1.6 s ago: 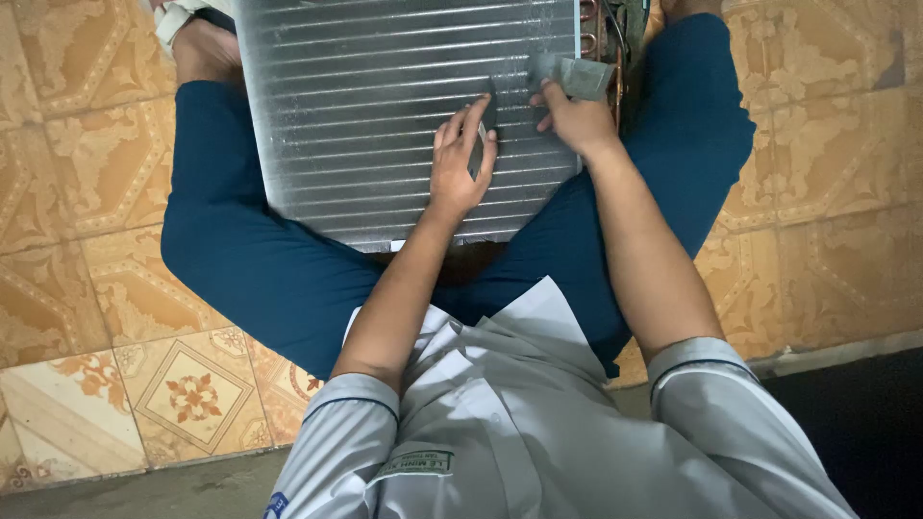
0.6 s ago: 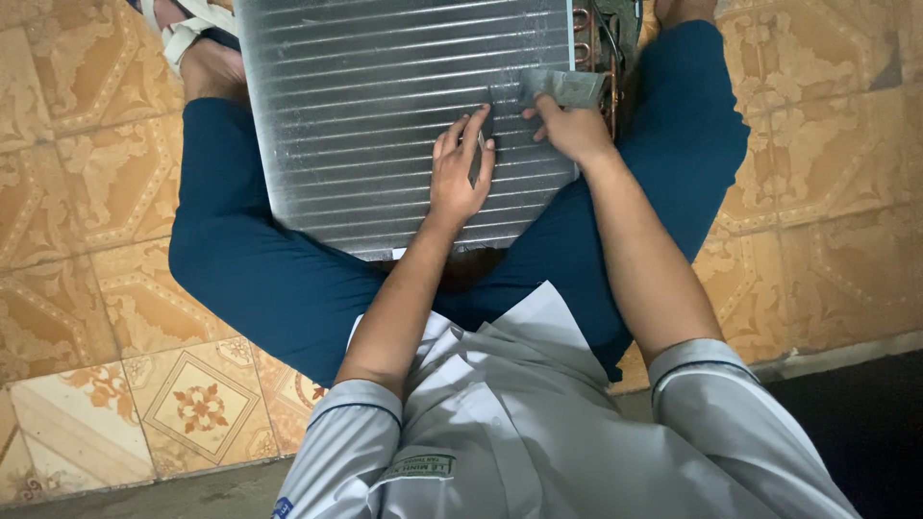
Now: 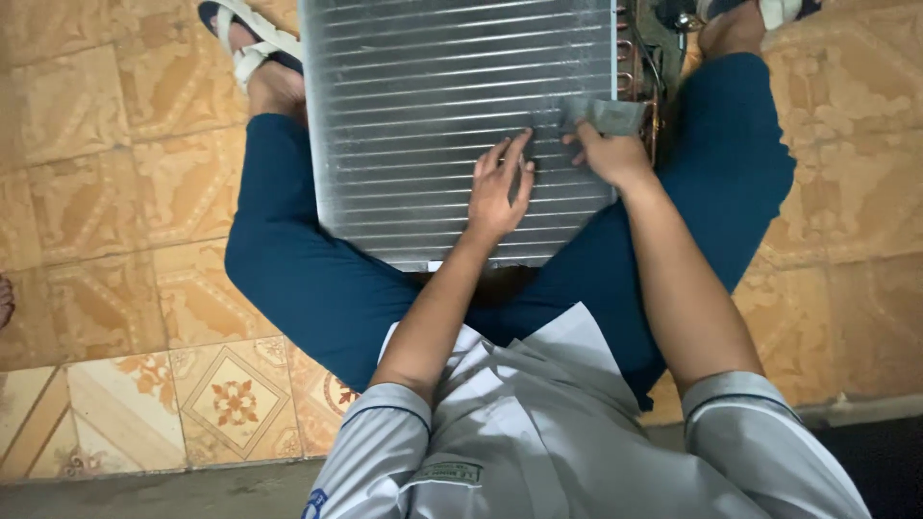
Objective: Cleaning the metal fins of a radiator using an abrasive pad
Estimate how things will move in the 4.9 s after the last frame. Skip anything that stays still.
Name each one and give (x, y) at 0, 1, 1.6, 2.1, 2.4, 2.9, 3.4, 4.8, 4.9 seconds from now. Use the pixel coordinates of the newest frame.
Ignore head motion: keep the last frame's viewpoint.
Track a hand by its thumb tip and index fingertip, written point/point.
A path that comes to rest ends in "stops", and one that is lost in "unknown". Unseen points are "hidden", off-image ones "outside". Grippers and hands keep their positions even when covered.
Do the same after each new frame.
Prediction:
narrow grey abrasive strip with white band: (519, 161) (520, 160) (519, 158) (531, 145) (530, 149) (531, 150) (506, 143) (520, 159) (521, 158)
left hand: (531, 168)/(529, 130) (530, 164)/(530, 130) (529, 163)/(529, 128) (541, 150)/(541, 115) (540, 155)/(542, 119) (540, 154)/(542, 118) (515, 147)/(506, 112) (529, 169)/(528, 132) (529, 167)/(528, 132)
right hand: (577, 128)/(567, 142) (576, 128)/(570, 140) (577, 130)/(572, 148) (577, 130)/(571, 143) (579, 129)/(570, 135) (578, 128)/(567, 140) (591, 113)/(576, 127) (568, 130)/(558, 137) (565, 132)/(558, 144)

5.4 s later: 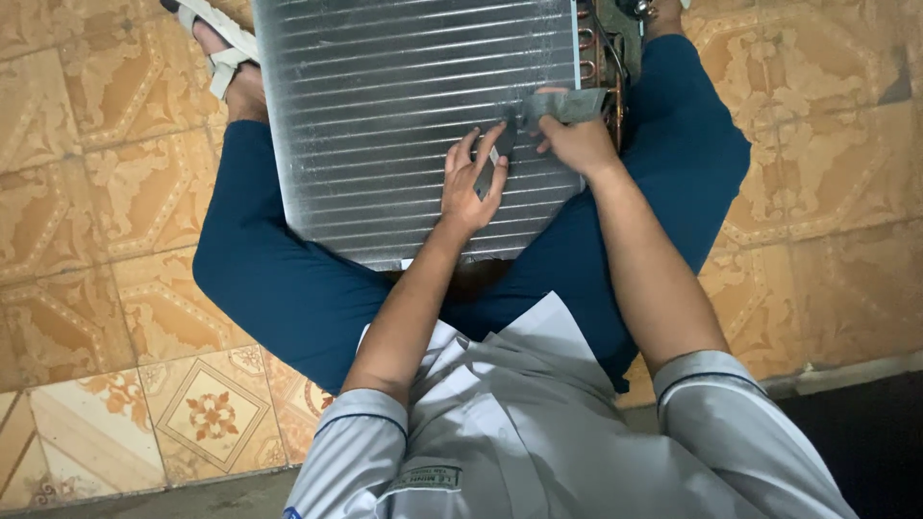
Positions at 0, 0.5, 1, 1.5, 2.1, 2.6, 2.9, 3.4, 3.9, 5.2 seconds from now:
right hand: (535, 118)/(525, 129) (544, 124)/(534, 95) (544, 129)/(534, 101) (545, 128)/(533, 98) (530, 126)/(523, 142) (542, 132)/(530, 102) (537, 131)/(531, 102) (538, 131)/(529, 100) (532, 132)/(523, 144) (532, 131)/(520, 138)

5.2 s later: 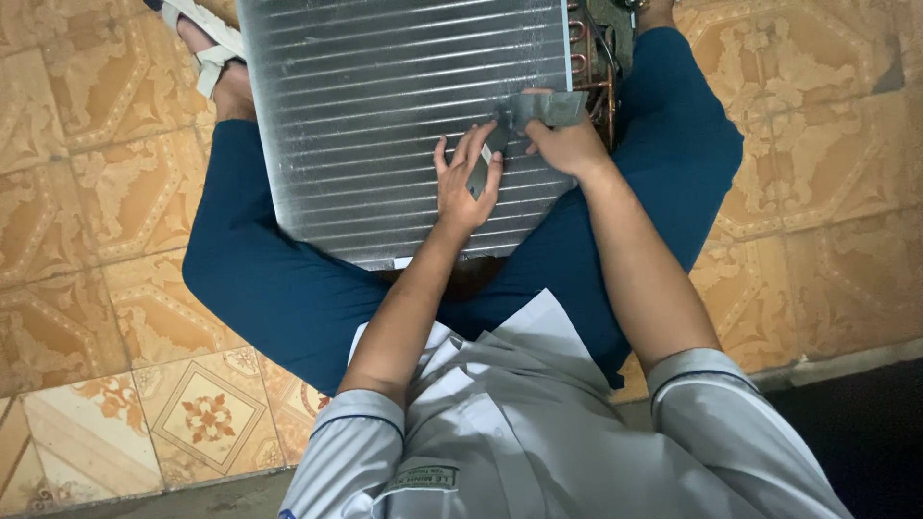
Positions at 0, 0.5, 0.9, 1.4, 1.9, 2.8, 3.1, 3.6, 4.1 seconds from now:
narrow grey abrasive strip with white band: (486, 154) (486, 153) (487, 153) (488, 154) (465, 153) (485, 159) (485, 162) (466, 180) (466, 180)
wide grey abrasive strip: (548, 110) (547, 110) (550, 109) (551, 108) (564, 97) (553, 104) (560, 97) (549, 102) (540, 110)
left hand: (497, 158)/(493, 125) (497, 156)/(493, 124) (497, 161)/(494, 127) (497, 159)/(493, 123) (477, 154)/(470, 124) (494, 164)/(491, 130) (503, 168)/(484, 123) (382, 174)/(410, 105) (471, 161)/(411, 92)
right hand: (525, 127)/(512, 135) (524, 128)/(513, 139) (523, 129)/(516, 145) (522, 127)/(515, 133) (543, 115)/(536, 75) (536, 116)/(522, 90) (534, 94)/(534, 67) (552, 116)/(537, 83) (560, 128)/(533, 91)

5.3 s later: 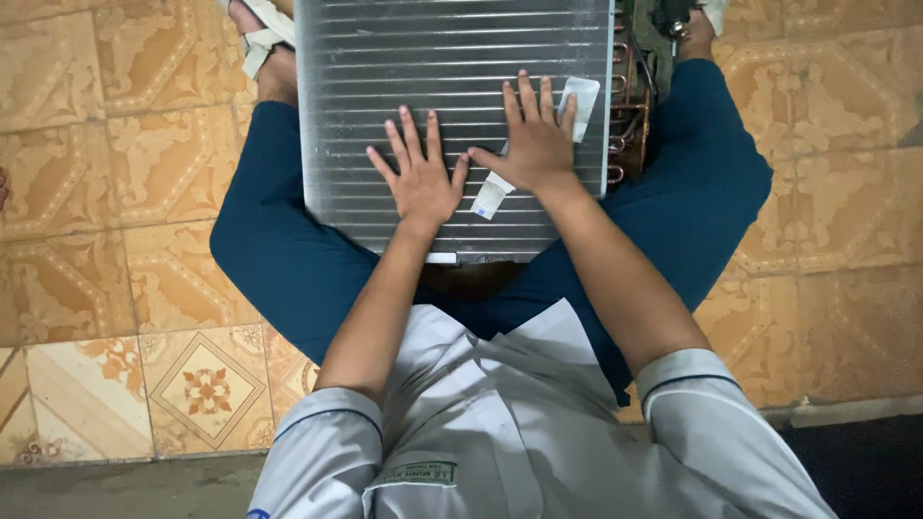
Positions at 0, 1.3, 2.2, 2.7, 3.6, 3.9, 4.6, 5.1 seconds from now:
narrow grey abrasive strip with white band: (499, 182) (499, 182) (499, 182) (499, 182) (499, 182) (499, 182) (528, 151) (514, 112)
wide grey abrasive strip: (575, 115) (575, 115) (575, 115) (575, 115) (575, 115) (575, 115) (573, 117) (623, 91)
left hand: (466, 156)/(427, 113) (462, 162)/(431, 124) (465, 167)/(424, 127) (457, 161)/(424, 126) (445, 161)/(424, 127) (454, 159)/(424, 125) (521, 175)/(498, 155) (497, 132)/(493, 128)
right hand: (473, 153)/(510, 87) (469, 158)/(496, 103) (483, 154)/(503, 101) (474, 168)/(499, 101) (481, 155)/(499, 104) (479, 159)/(498, 107) (577, 119)/(597, 111) (641, 93)/(631, 83)

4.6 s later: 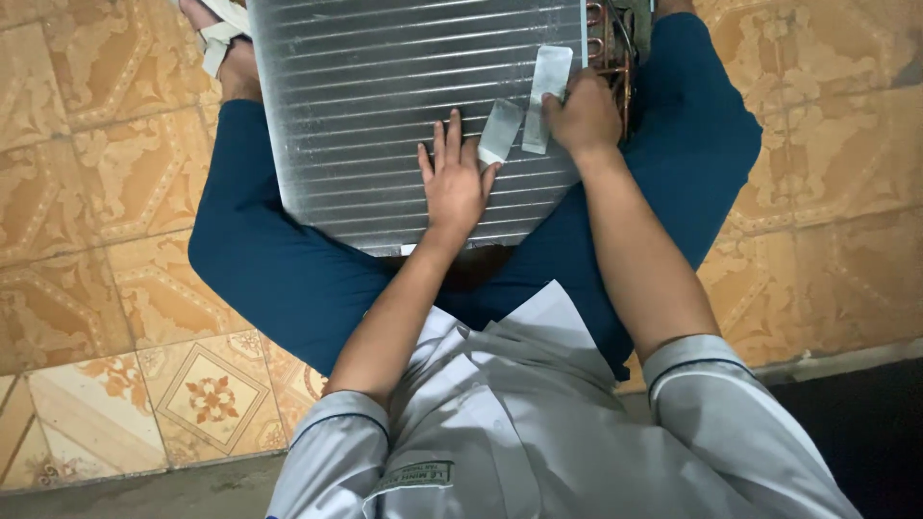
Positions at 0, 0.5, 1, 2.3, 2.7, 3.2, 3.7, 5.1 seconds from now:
narrow grey abrasive strip with white band: (495, 144) (470, 106) (484, 113) (495, 129) stops
wide grey abrasive strip: (547, 98) (593, 69) (570, 50) (564, 121) (560, 121) (558, 124) stops
left hand: (497, 164)/(472, 145) (466, 123)/(461, 119) (479, 127)/(479, 115) (497, 131)/(495, 144) (499, 133)/(501, 145) stops
right hand: (551, 100)/(571, 89) (612, 70)/(601, 60) (562, 79)/(595, 81) (550, 118)/(548, 109) (548, 120)/(546, 115) (543, 122)/(541, 115) stops

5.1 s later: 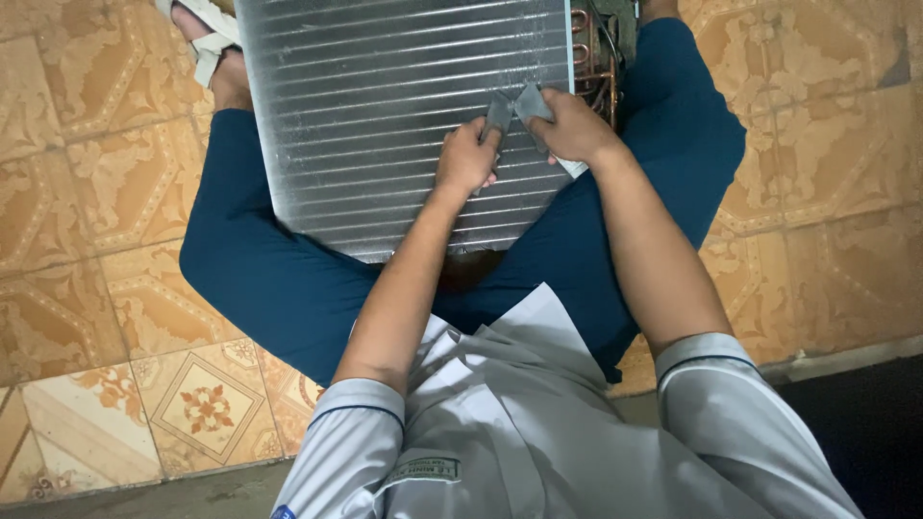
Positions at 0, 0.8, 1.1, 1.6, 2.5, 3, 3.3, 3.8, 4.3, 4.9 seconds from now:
right hand: (530, 124)/(533, 121) (541, 108)/(536, 91) (546, 114)/(549, 101) (541, 123)/(538, 106) (528, 136)/(527, 124) (527, 136)/(526, 124) (526, 137)/(527, 124) (529, 136)/(529, 126) (532, 132)/(533, 121) (532, 133)/(534, 117)

